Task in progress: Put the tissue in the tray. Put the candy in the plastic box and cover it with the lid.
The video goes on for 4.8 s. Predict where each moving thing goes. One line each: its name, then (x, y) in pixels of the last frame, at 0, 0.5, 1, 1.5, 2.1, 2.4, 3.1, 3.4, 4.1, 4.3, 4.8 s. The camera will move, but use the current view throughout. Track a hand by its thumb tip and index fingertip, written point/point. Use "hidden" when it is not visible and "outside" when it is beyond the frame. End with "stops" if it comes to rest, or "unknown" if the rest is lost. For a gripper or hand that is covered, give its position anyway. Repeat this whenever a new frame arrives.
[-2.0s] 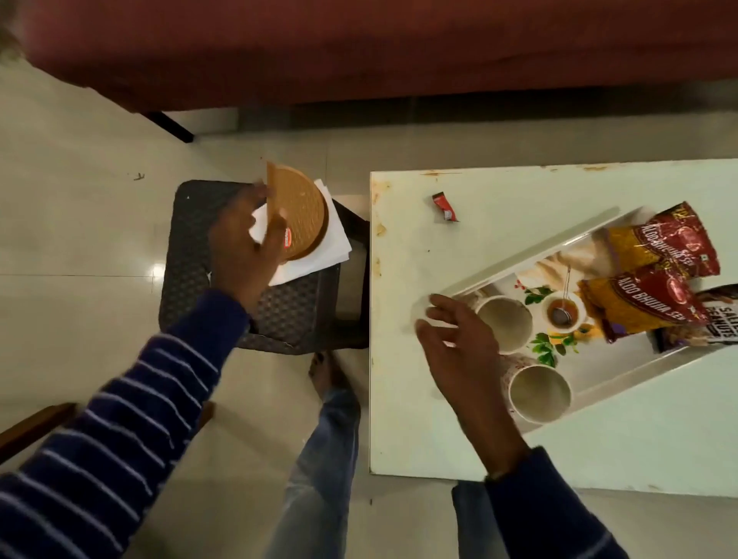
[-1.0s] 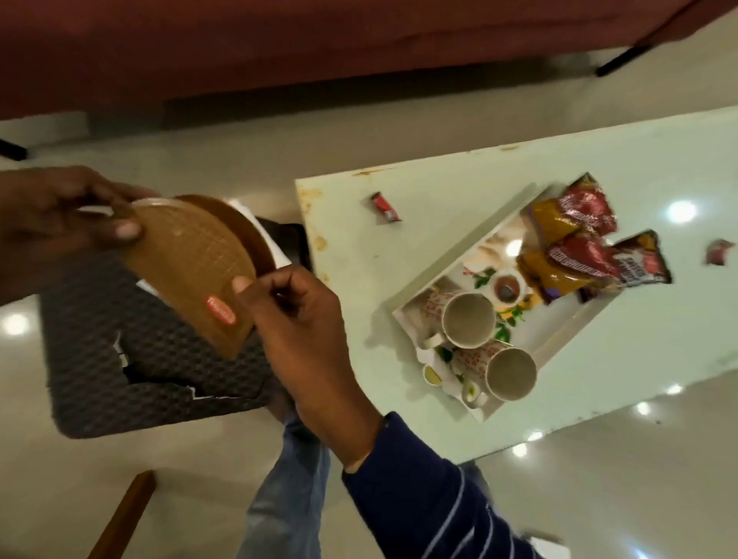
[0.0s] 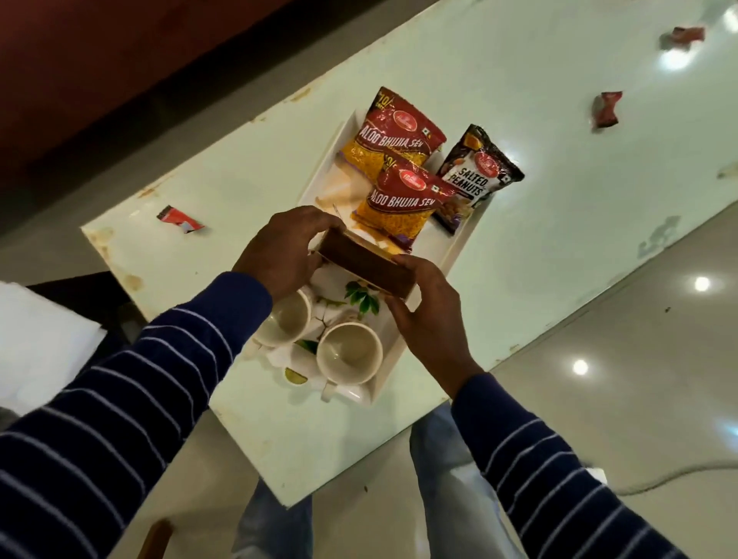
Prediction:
white tissues: (35, 346) (35, 346) (35, 346) (19, 350) (43, 366) (78, 341) (370, 265) (368, 253) (374, 259) stops
white printed serving tray: (375, 259) (375, 259) (375, 259) (375, 259) (375, 259) (375, 259) (375, 259) (375, 259) (375, 259) (375, 259) (357, 274)
left hand: (320, 260)/(342, 224) (256, 255)/(250, 215) outside (3, 372)/outside (16, 397)/(7, 373) (10, 392)/(14, 346) (315, 239)/(326, 237) (328, 233)/(333, 230) (228, 359)/(235, 342) (266, 385)/(265, 370) (295, 376)/(297, 362)
right hand: (382, 298)/(398, 259) (379, 283)/(411, 236) (91, 321)/(100, 274) (3, 318)/(43, 289) (74, 343)/(58, 346) (126, 338)/(97, 316) (415, 281)/(394, 268) (410, 266)/(398, 256) (445, 255)/(440, 232) (512, 148)/(502, 136) (455, 92)/(452, 125)

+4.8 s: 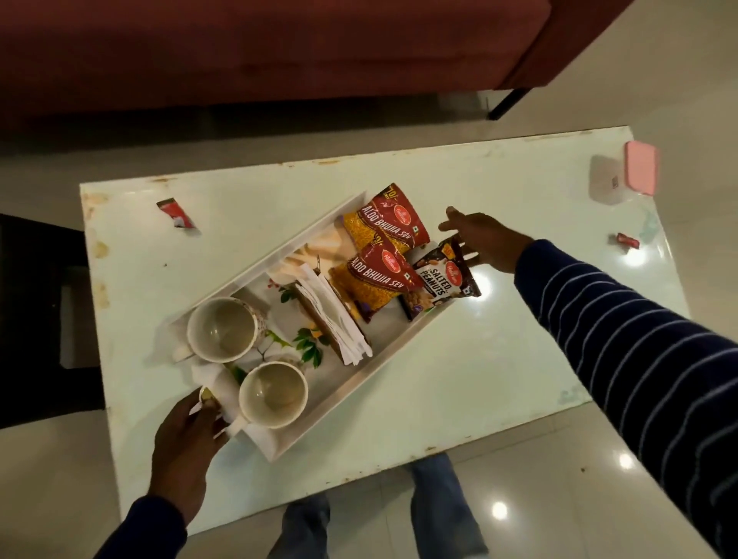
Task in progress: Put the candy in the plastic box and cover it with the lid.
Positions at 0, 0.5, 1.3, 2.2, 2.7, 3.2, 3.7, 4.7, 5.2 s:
brown napkin holder: (326, 315) (348, 310) (483, 285) stops
white tissues: (332, 313) (344, 311) (496, 279) (503, 285) stops
white printed serving tray: (314, 323) (336, 317) (469, 285) (473, 286) stops
clear plastic box: (630, 173) (630, 173) (630, 173) (630, 173) (630, 173) (628, 169) (702, 282) (660, 339) (652, 330)
pink lid: (641, 167) (641, 167) (641, 167) (641, 167) (641, 167) (640, 159) (734, 276) (647, 300) (646, 303)
left hand: (211, 400)/(220, 386) (219, 385)/(234, 368) (368, 306)/(388, 296) (367, 304)/(373, 288) unknown
right hand: (447, 211)/(438, 233) (440, 220)/(426, 248) (603, 235)/(568, 258) (637, 233)/(592, 257) (677, 181)/(677, 187) (620, 178)/(647, 153) (736, 297)/(736, 249) (668, 303)/(654, 295) (647, 263)/(646, 240)

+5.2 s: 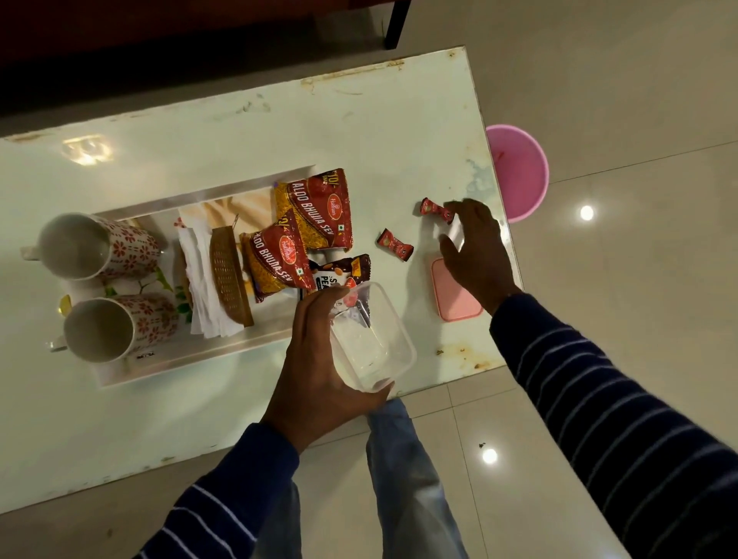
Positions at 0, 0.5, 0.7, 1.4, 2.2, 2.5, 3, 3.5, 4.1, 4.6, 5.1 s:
clear plastic box: (371, 337) (361, 320) (348, 311) (325, 325) (41, 427) outside outside outside outside outside outside
red wrapped candy: (436, 210) (422, 192) (346, 307) (331, 322) (49, 407) outside outside outside outside outside outside
red wrapped candy: (394, 244) (394, 244) (394, 244) (395, 231) (37, 439) outside outside outside outside outside outside
left hand: (396, 378)/(345, 304) (394, 359)/(337, 277) (381, 349)/(320, 277) (358, 367)/(294, 296) (85, 456)/outside outside outside outside outside outside (25, 487)/outside
right hand: (445, 239)/(448, 209) (422, 206)/(419, 192) (352, 307)/(355, 278) (397, 235)/(396, 217) (25, 323)/(34, 290) outside outside outside outside outside (231, 293)/(239, 271)

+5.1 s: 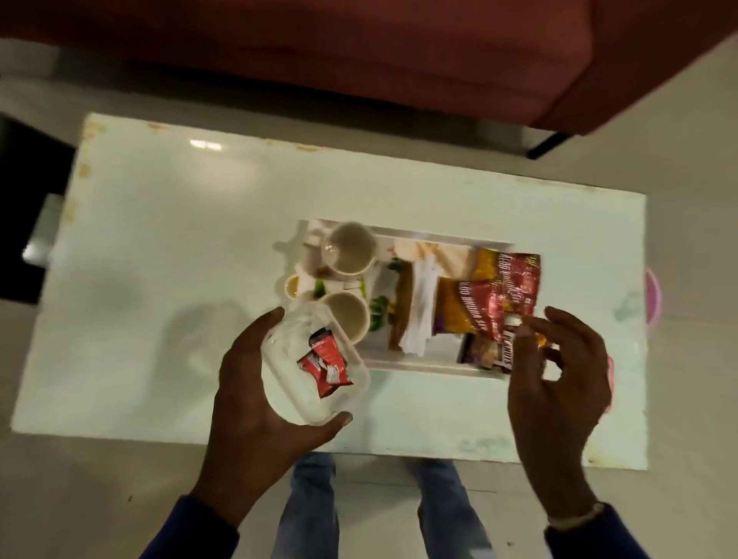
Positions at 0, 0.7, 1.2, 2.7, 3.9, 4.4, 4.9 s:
clear plastic box: (315, 363) (573, 371) (657, 347) hidden hidden hidden hidden
pink lid: (609, 380) (599, 375) (726, 366) hidden hidden hidden hidden
red wrapped candy: (327, 355) (580, 365) (665, 338) hidden hidden hidden hidden
red wrapped candy: (317, 373) (571, 382) (650, 363) hidden hidden hidden hidden
red wrapped candy: (330, 358) (583, 371) (659, 343) hidden hidden hidden hidden
left hand: (365, 433)/(300, 319) (597, 433)/(555, 323) (691, 424)/(627, 277) unknown
right hand: (534, 338)/(543, 324) (572, 387)/(628, 369) (705, 350)/(707, 330) unknown

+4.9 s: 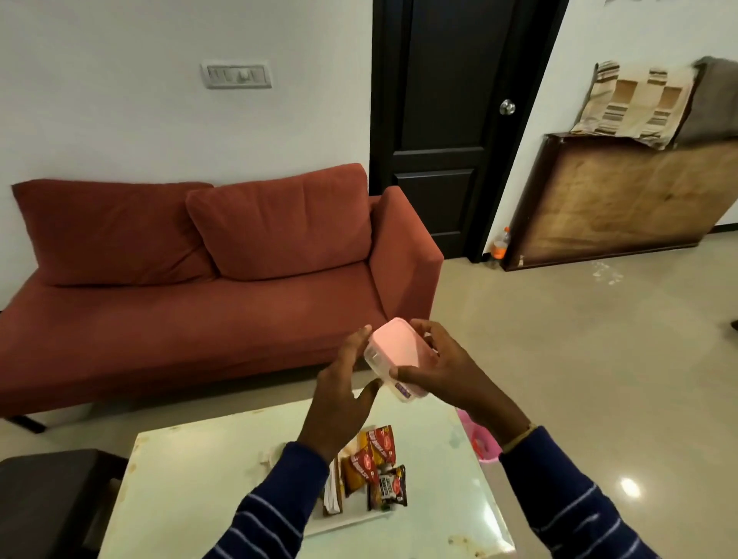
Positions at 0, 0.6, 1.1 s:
clear plastic box: (395, 367) (444, 409) (423, 448)
pink lid: (402, 348) (445, 402) (424, 444)
left hand: (384, 383)/(372, 331) (429, 413)/(436, 411) (417, 459)/(416, 459)
right hand: (388, 372)/(405, 325) (427, 412)/(454, 397) (411, 455)/(432, 447)

